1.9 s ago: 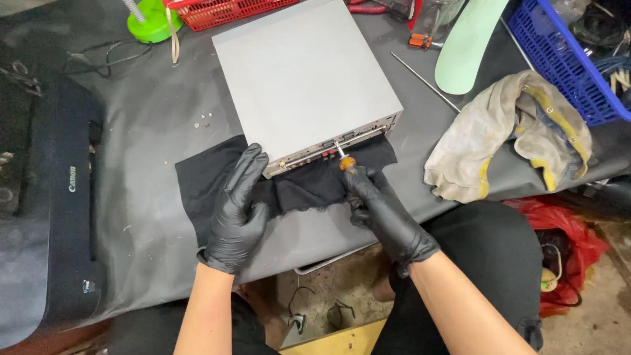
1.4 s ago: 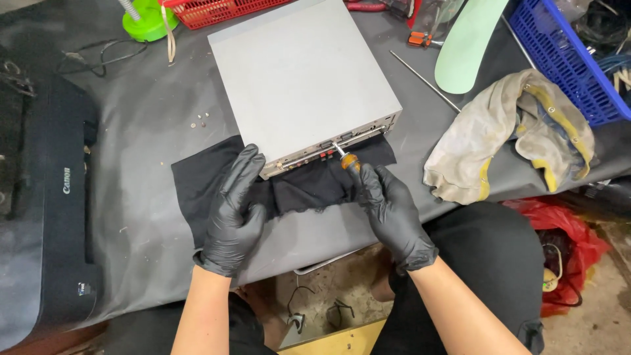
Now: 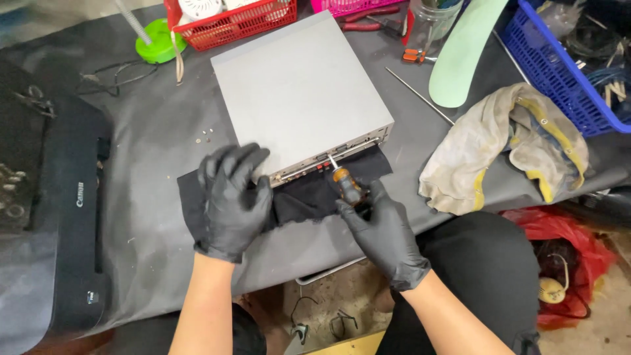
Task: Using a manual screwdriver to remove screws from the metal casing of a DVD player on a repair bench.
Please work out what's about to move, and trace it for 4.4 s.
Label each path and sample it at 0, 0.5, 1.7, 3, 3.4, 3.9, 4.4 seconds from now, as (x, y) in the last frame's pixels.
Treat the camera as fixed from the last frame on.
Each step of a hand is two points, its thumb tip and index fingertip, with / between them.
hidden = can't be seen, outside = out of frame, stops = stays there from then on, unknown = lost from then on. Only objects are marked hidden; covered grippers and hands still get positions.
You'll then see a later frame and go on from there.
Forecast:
left hand: (266, 181)/(268, 152) (376, 103)/(369, 57) (370, 97)/(361, 58) (263, 207)/(248, 171) (264, 211)/(248, 170) stops
right hand: (338, 203)/(357, 192) (339, 206)/(347, 185) (341, 195)/(335, 206) (347, 199)/(361, 180) (350, 188)/(357, 181) (343, 202)/(356, 192) (340, 207)/(357, 187)

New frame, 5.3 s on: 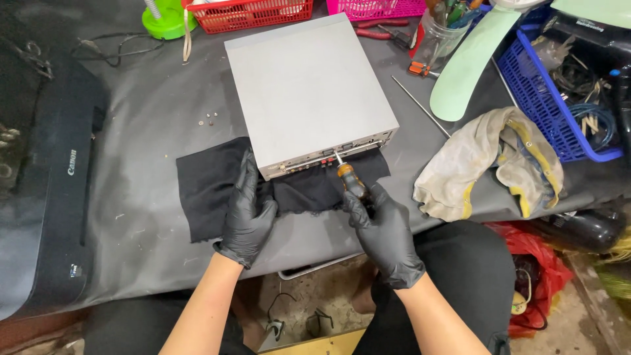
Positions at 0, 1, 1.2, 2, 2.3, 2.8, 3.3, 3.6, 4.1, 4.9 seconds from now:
stubby amber and black screwdriver: (346, 172) (346, 173) (342, 172) (350, 171) (400, 157) (395, 156) (393, 156) (392, 157) (390, 157) (387, 159)
right hand: (349, 194)/(357, 183) (341, 196)/(353, 180) (342, 187)/(341, 186) (356, 179)/(353, 189) (409, 168)/(410, 161) (398, 171)/(405, 160) (398, 170)/(403, 157) (396, 170)/(407, 153) (390, 167)/(399, 158) (387, 165)/(386, 165)

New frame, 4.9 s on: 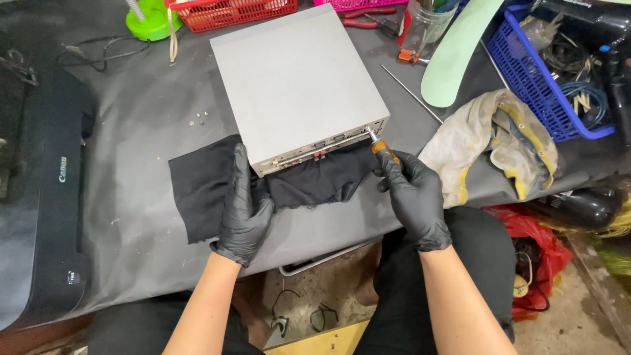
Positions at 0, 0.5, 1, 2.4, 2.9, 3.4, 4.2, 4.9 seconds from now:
stubby amber and black screwdriver: (380, 148) (329, 170) (327, 171) (326, 169) (334, 181) (377, 162) stops
left hand: (265, 198)/(245, 151) (267, 200)/(245, 152) (266, 199)/(246, 150) (275, 194)/(245, 152) (268, 199)/(250, 156) (269, 196)/(249, 155) (266, 197)/(258, 152) (264, 200)/(259, 153)
right hand: (380, 154)/(379, 154) (329, 178)/(333, 176) (326, 181)/(332, 177) (326, 190)/(334, 176) (342, 198)/(347, 182) (382, 176)/(386, 163) (375, 172)/(384, 158) (375, 172)/(384, 159)

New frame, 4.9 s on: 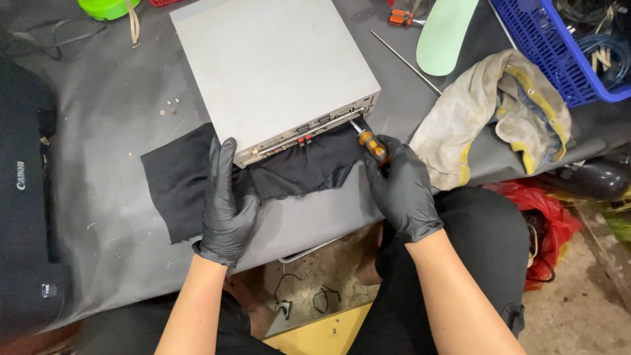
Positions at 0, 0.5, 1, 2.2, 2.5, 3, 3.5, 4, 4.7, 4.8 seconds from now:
stubby amber and black screwdriver: (367, 139) (366, 140) (367, 140) (307, 156) (309, 158) (321, 172) (337, 195) (344, 209) (367, 169) (360, 174)
black cloth: (260, 178) (260, 178) (260, 178) (262, 181) (261, 180) (259, 183) (268, 205) (272, 215) stops
left hand: (246, 194)/(233, 144) (247, 195)/(233, 144) (249, 194)/(234, 143) (252, 208)/(228, 200) (235, 209)/(228, 203) (222, 231)/(216, 228) (229, 254)/(221, 257) (245, 256)/(231, 255) (218, 186)/(213, 174) (228, 187)/(223, 181)
right hand: (366, 156)/(376, 140) (363, 158)/(376, 140) (359, 161)/(373, 139) (317, 170)/(317, 149) (314, 173)/(320, 153) (323, 189)/(339, 184) (336, 210)/(353, 208) (346, 223)/(350, 213) (343, 175)/(351, 156) (343, 188)/(356, 165)

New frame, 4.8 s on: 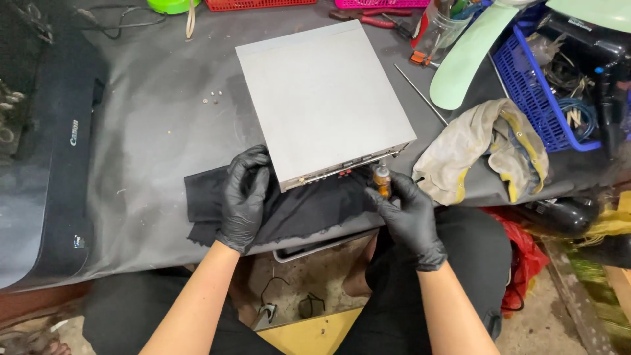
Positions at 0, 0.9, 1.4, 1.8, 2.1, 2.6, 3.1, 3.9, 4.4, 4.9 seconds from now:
stubby amber and black screwdriver: (382, 177) (399, 180) (399, 178) (398, 178) (398, 178) (397, 178) (395, 176) (339, 190) (330, 191) (370, 162)
left hand: (270, 169)/(267, 163) (285, 175)/(264, 141) (285, 177)/(264, 142) (286, 177)/(262, 142) (287, 177)/(263, 142) (282, 173)/(260, 137) (283, 173)/(262, 138) (287, 172)/(263, 137) (287, 172)/(261, 135) (284, 173)/(258, 140)
right hand: (366, 186)/(379, 169) (396, 191)/(403, 182) (397, 189)/(406, 181) (397, 188)/(406, 180) (397, 188)/(406, 180) (395, 196)/(409, 177) (396, 189)/(403, 183) (341, 203)/(353, 187) (340, 197)/(346, 185) (373, 185)/(366, 164)

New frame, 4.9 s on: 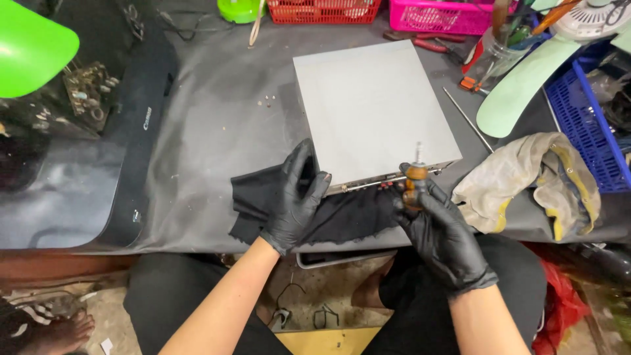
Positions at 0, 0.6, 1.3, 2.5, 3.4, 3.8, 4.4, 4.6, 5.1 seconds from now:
stubby amber and black screwdriver: (416, 175) (461, 117) (456, 99) (459, 104) (454, 103) (452, 97) (476, 90) (465, 98) (469, 98)
silver DVD player: (370, 110) (370, 110) (378, 110) (384, 84) (373, 87) (366, 85) (357, 122) (365, 141) (367, 116)
left hand: (328, 176)/(308, 143) (313, 175)/(295, 145) (357, 160)/(324, 141) (305, 121)/(324, 127) (381, 125)/(325, 134) (342, 115)/(312, 113) (289, 124)/(280, 117) (298, 131)/(290, 124) (302, 81)/(292, 79)
right hand: (417, 197)/(411, 177) (447, 120)/(449, 122) (437, 99)/(431, 110) (440, 101)/(440, 105) (438, 100)/(436, 106) (433, 93)/(429, 99) (477, 71)/(462, 98) (453, 102)/(444, 112) (455, 102)/(449, 102)

